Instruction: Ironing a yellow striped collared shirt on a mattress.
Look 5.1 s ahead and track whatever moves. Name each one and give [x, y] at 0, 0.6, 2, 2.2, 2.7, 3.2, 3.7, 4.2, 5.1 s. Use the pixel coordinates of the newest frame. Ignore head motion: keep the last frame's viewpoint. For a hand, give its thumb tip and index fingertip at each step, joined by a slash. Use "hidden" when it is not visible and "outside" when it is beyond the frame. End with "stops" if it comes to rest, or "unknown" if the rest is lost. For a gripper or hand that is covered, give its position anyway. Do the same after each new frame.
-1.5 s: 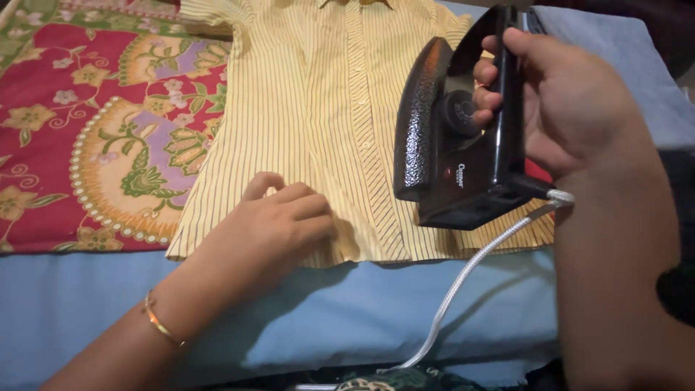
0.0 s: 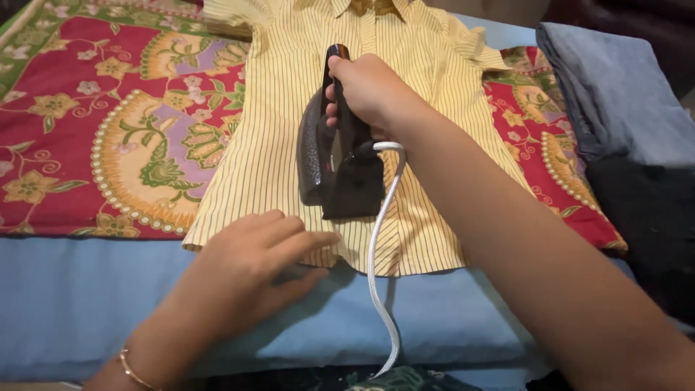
black clothes iron with white cord: [339, 152] [443, 94] [336, 189] [338, 196] [341, 197] stops
left hand: [320, 275]/[326, 244] [337, 30]/[347, 27] [329, 45]/[342, 51] [333, 45]/[342, 47] [270, 68]/[283, 54] [268, 82]/[277, 67] [270, 82]/[278, 72] stops
right hand: [334, 57]/[332, 85] outside/[486, 1] [335, 96]/[331, 120] [336, 106]/[334, 127] [339, 106]/[336, 122] [340, 106]/[337, 124] stops

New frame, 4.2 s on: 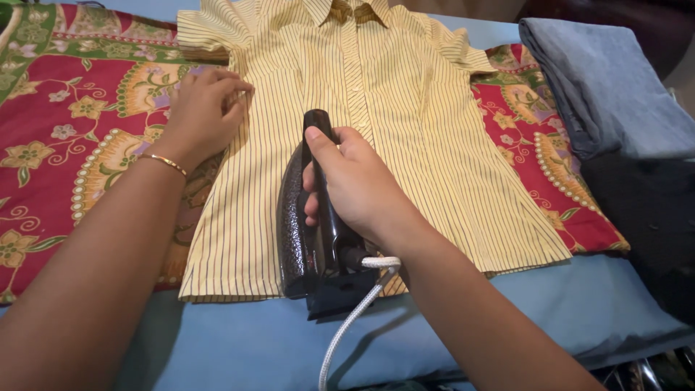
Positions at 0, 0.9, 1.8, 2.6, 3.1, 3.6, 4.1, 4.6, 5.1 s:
black clothes iron with white cord: [324, 224] [324, 223] [324, 224] [323, 223] [324, 223] [324, 224] [324, 223] [324, 224] [348, 183]
right hand: [312, 130]/[310, 148] [313, 131]/[311, 146] [312, 130]/[312, 146] [312, 130]/[312, 149] [313, 130]/[311, 148] [313, 130]/[311, 148] [313, 129]/[311, 147] [313, 130]/[312, 150] [392, 71]/[370, 93]

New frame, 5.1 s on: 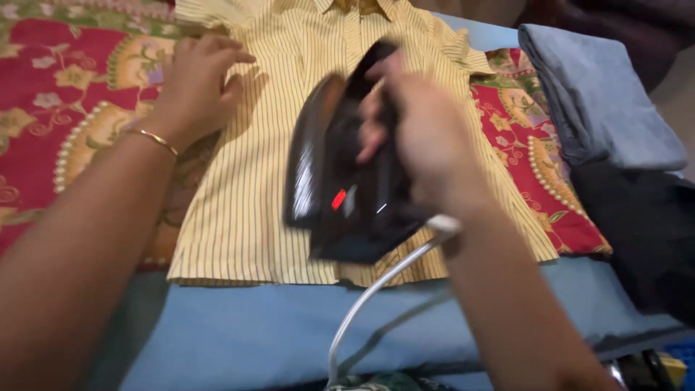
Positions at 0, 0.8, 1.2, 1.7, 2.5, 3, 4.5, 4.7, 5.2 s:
black clothes iron with white cord: [350, 168] [506, 142] [395, 142] [331, 136] [311, 89] [297, 80] [304, 112] [306, 103] [303, 65]
left hand: [238, 82]/[250, 65] [317, 270]/[324, 243] [295, 300]/[305, 276] [294, 313]/[305, 288] [342, 309]/[360, 258] [393, 277]/[399, 262] [322, 282]/[322, 252] [322, 290]/[339, 251] [314, 288]/[343, 253]
right hand: [400, 57]/[376, 79] [597, 19]/[558, 44] [418, 25]/[396, 51] [324, 37]/[320, 64] outside/[300, 19] outside/[274, 8] [296, 9]/[288, 43] [298, 2]/[291, 35] outside/[293, 0]

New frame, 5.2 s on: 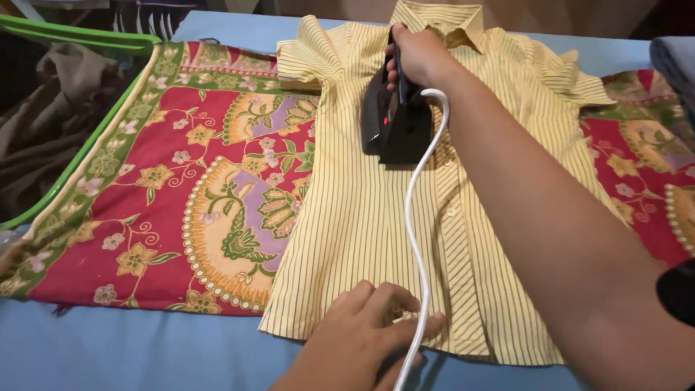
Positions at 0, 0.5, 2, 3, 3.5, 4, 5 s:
left hand: [409, 356]/[441, 322] [375, 315]/[408, 300] [326, 91]/[336, 78] [330, 94]/[334, 79] stops
right hand: [396, 23]/[388, 53] [398, 13]/[390, 45] [400, 14]/[393, 45] [402, 10]/[392, 42] [401, 12]/[392, 43] [400, 23]/[390, 52] [400, 21]/[391, 50]

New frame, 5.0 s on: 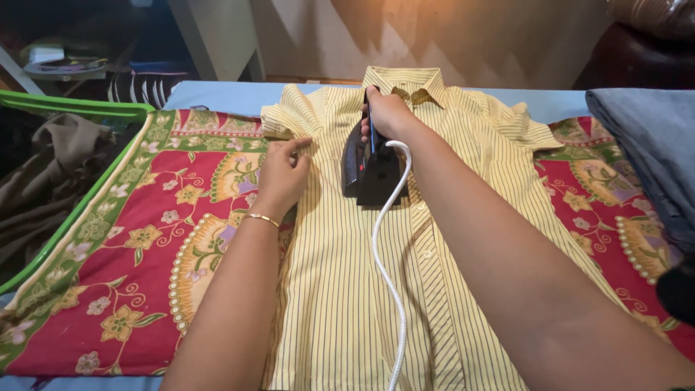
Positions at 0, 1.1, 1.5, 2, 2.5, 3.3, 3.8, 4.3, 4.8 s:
black clothes iron with white cord: [372, 159] [371, 160] [370, 161] [374, 179] [373, 151] [366, 159] [365, 171] [357, 153] [350, 163]
left hand: [307, 157]/[310, 142] [304, 152]/[308, 142] [305, 157]/[309, 142] [305, 155]/[308, 142] [305, 158]/[307, 142] [302, 156]/[305, 140] [301, 158]/[303, 144] [288, 154]/[292, 146] [290, 148]/[283, 156]
right hand: [370, 86]/[363, 110] [367, 86]/[361, 111] [368, 88]/[362, 113] [371, 100]/[364, 127] [367, 78]/[362, 104] [348, 86]/[346, 113] [344, 97]/[345, 125] [341, 82]/[341, 109] [335, 90]/[335, 116]

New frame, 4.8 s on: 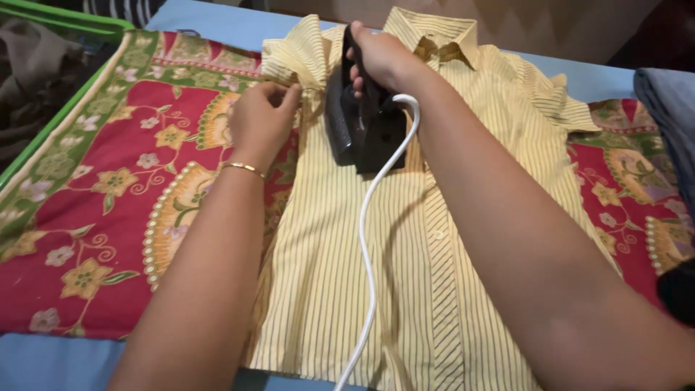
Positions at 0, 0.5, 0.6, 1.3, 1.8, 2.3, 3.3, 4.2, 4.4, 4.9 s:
black clothes iron with white cord: [363, 114] [363, 136] [363, 147] [350, 167] [357, 165] [353, 156] [433, 123] [390, 140] [392, 115] [388, 140]
left hand: [299, 88]/[289, 98] [292, 87]/[287, 99] [293, 88]/[288, 99] [270, 74]/[276, 78] [267, 79]/[273, 78] [285, 89]/[282, 95] [312, 108]/[299, 114] [307, 106]/[293, 102] [307, 106]/[294, 101] [304, 104]/[291, 96]
right hand: [356, 23]/[352, 56] [355, 38]/[350, 73] [352, 48]/[348, 85] [335, 65]/[332, 104] [336, 65]/[335, 106] [335, 57]/[334, 98] [465, 18]/[451, 47] [400, 45]/[389, 80] [398, 26]/[393, 57] [398, 46]/[387, 80]

